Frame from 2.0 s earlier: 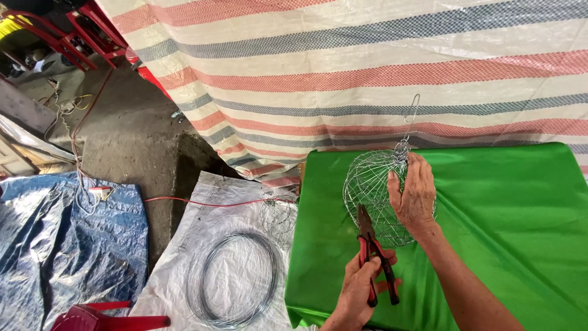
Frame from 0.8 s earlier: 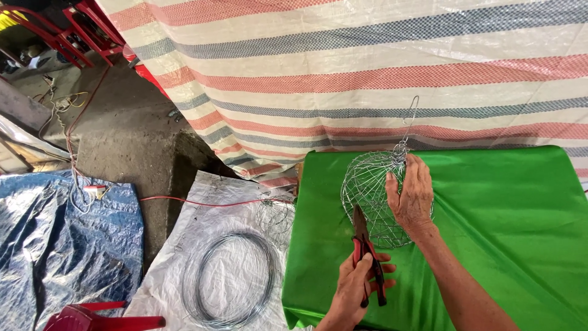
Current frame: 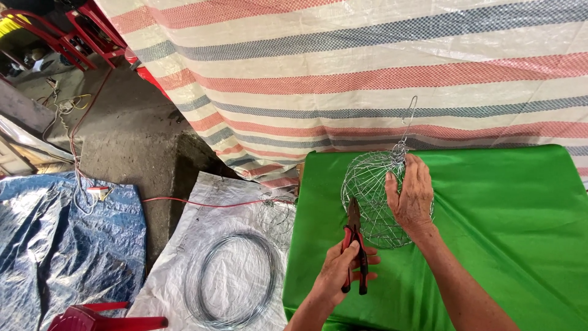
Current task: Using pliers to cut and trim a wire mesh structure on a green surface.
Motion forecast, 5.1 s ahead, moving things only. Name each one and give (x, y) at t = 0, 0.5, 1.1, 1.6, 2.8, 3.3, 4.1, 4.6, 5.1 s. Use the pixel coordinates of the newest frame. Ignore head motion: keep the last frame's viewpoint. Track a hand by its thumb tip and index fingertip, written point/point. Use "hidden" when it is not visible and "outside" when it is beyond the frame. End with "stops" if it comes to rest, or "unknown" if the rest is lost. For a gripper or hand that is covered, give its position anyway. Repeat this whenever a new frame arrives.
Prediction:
red and black pliers: (355, 238) (354, 237) (357, 237) (355, 238) (354, 244) (368, 252) (368, 249) (369, 258) (371, 255)
left hand: (356, 242)/(365, 246) (357, 241)/(365, 244) (354, 239)/(369, 240) (356, 242)/(365, 244) (355, 247)/(367, 248) (365, 254)/(380, 256) (367, 252)/(376, 259) (365, 259)/(382, 262) (370, 258)/(385, 260)

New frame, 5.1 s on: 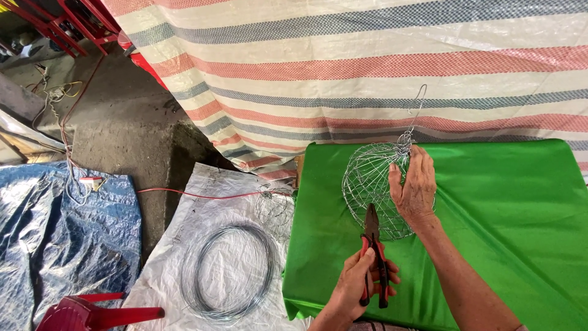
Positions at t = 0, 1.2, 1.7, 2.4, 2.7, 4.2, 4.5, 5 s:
red and black pliers: (372, 246) (360, 252) (360, 248) (360, 249) (361, 249) (361, 246) (356, 252) (348, 240)
left hand: (371, 249)/(386, 252) (353, 252)/(372, 254) (352, 247)/(371, 249) (352, 249)/(373, 252) (352, 248)/(372, 250) (360, 248)/(370, 256) (350, 251)/(366, 258) (341, 238)/(360, 243)

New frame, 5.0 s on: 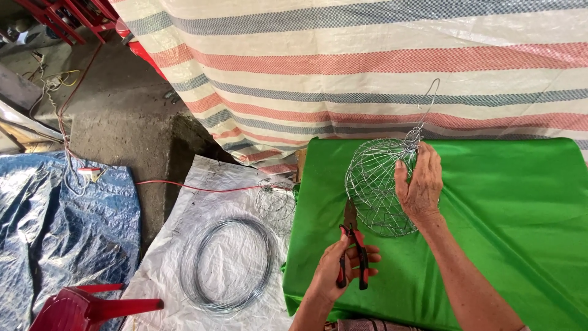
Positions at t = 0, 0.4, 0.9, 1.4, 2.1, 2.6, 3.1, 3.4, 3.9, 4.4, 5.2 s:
red and black pliers: (351, 237) (346, 228) (338, 224) (342, 225) (341, 226) (330, 223) (327, 215) (326, 215) (328, 214) (329, 215) (332, 219)
left hand: (344, 235)/(363, 240) (340, 226)/(357, 234) (332, 221)/(350, 228) (339, 227)/(348, 232) (345, 235)/(349, 235) (329, 227)/(342, 229) (325, 219)/(338, 221) (324, 218)/(338, 221) (325, 216)/(339, 220) (329, 218)/(337, 221) (332, 223)/(342, 228)

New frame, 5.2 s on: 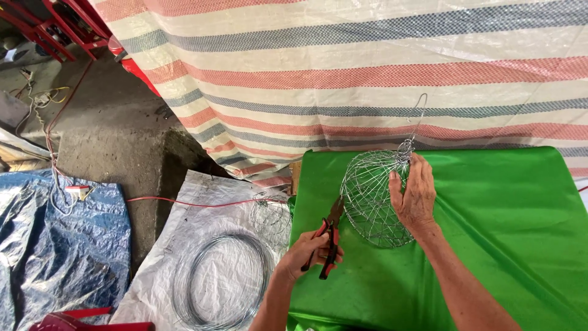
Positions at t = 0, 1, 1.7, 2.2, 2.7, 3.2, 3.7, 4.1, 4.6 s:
red and black pliers: (329, 231) (377, 259) (415, 270) (390, 272) (382, 266) (386, 262) (389, 264) (405, 277) (393, 273)
left hand: (328, 235)/(338, 239) (374, 268)/(392, 258) (382, 178)/(361, 152) (391, 176)/(380, 152) stops
right hand: (395, 172)/(409, 155) (374, 291)/(375, 298) (424, 297)/(414, 294) (402, 295)/(393, 295) (398, 286)/(385, 284) (396, 280)/(382, 269) (403, 282)/(388, 274) (419, 299)/(411, 291) (400, 295)/(395, 288)

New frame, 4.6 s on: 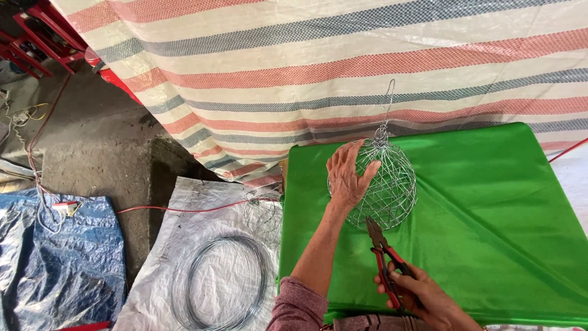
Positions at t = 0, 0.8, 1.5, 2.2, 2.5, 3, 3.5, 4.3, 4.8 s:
red and black pliers: (383, 255) (405, 265) (416, 248) (416, 244) (422, 251) (419, 238) (421, 239) (440, 233) (440, 227)
left hand: (376, 164)/(363, 141) (376, 163)/(359, 140) (390, 168)/(361, 145) (391, 168)/(362, 146) (392, 168)/(362, 145) (391, 169)/(363, 147) (392, 169)/(364, 147) (400, 167)/(364, 144) (392, 158)/(367, 143)
right hand: (391, 275)/(387, 269) (415, 287)/(407, 280) (423, 268)/(413, 261) (418, 264)/(413, 262) (430, 273)/(422, 265) (424, 258)/(416, 251) (425, 261)/(420, 255) (443, 255)/(433, 244) (443, 248)/(438, 242)

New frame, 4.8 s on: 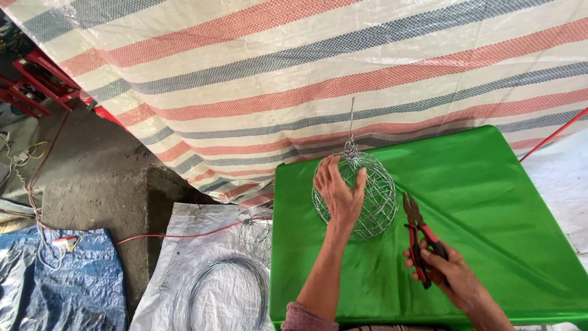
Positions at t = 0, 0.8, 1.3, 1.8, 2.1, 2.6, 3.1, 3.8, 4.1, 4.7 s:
red and black pliers: (419, 232) (397, 158) (409, 183) (406, 223) (413, 226) (421, 270) (410, 271) (405, 264) (405, 264) (415, 261)
left hand: (363, 170)/(340, 158) (326, 184)/(322, 190) (314, 167)/(315, 177) (327, 158)/(332, 175) (323, 157)/(328, 160) (371, 191)/(346, 167) stops
right hand: (424, 253)/(419, 247) (390, 171)/(391, 168) (397, 202)/(396, 199) (401, 241)/(402, 239) (410, 247)/(407, 240) (427, 295)/(419, 282) (415, 292)/(409, 284) (401, 284)/(403, 282) (401, 285)/(403, 282) (417, 281)/(411, 276)

